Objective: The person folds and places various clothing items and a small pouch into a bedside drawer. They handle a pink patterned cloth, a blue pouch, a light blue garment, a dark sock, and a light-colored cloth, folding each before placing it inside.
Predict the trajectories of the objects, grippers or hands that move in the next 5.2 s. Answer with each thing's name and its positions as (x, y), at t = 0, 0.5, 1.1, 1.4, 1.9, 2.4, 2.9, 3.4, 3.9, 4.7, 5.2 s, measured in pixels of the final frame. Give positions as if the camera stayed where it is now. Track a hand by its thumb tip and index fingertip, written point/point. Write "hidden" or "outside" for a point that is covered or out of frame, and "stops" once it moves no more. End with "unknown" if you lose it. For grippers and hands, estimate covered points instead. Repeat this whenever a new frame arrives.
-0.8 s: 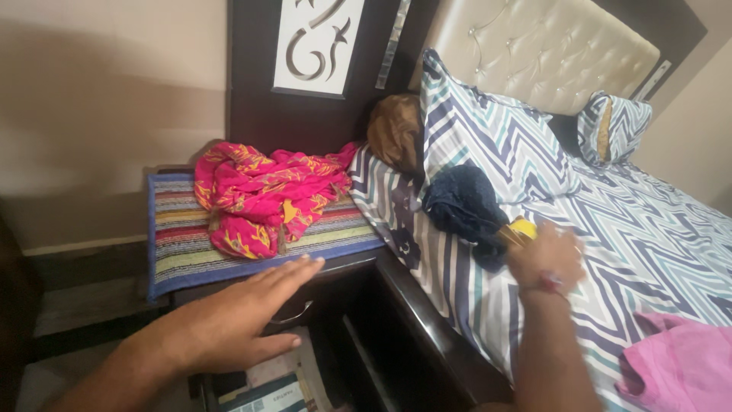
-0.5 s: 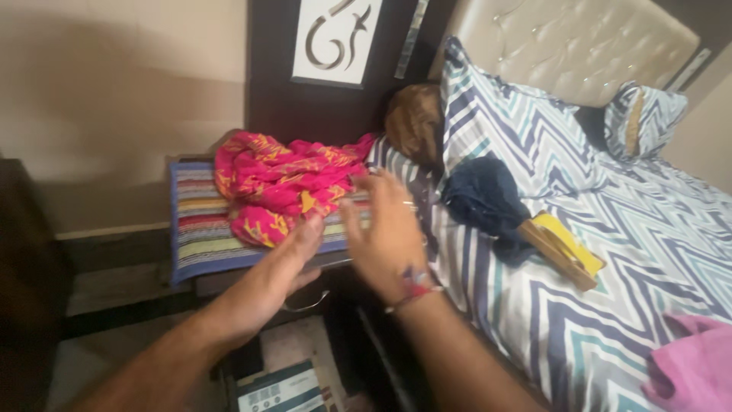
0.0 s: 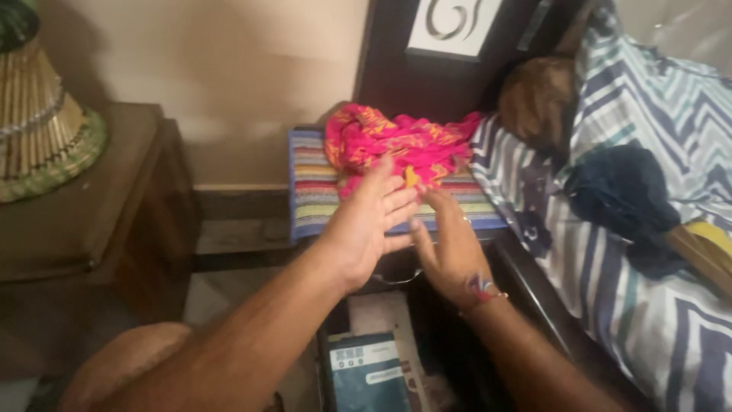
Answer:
small pale pink pouch: (375, 312) (375, 312) (379, 297) (390, 307) (465, 208) (470, 187) (463, 190) (463, 190) (463, 190) (463, 190) hidden
teal and white booklet: (368, 375) (368, 375) (368, 375) (368, 375) (368, 375) (368, 375) (368, 375) (368, 375) (370, 365) (444, 305) (476, 179)
left hand: (378, 161)/(403, 182) (411, 200)/(409, 202) (410, 214)/(402, 213) (405, 201)/(404, 199) (386, 179)/(381, 172) (387, 178)/(383, 171) (402, 186)/(401, 185) (416, 202)/(413, 204) (415, 204)/(411, 205) (398, 190)/(398, 192) (396, 191)/(393, 187)
right hand: (415, 225)/(426, 194) (399, 341)/(402, 341) (375, 309)/(379, 311) (398, 309)/(394, 310) (493, 200)/(476, 193) (488, 208)/(485, 201) (423, 322)/(422, 332) (387, 347)/(403, 342) (372, 361)/(394, 363) (443, 290)/(427, 278) (495, 199)/(488, 201)

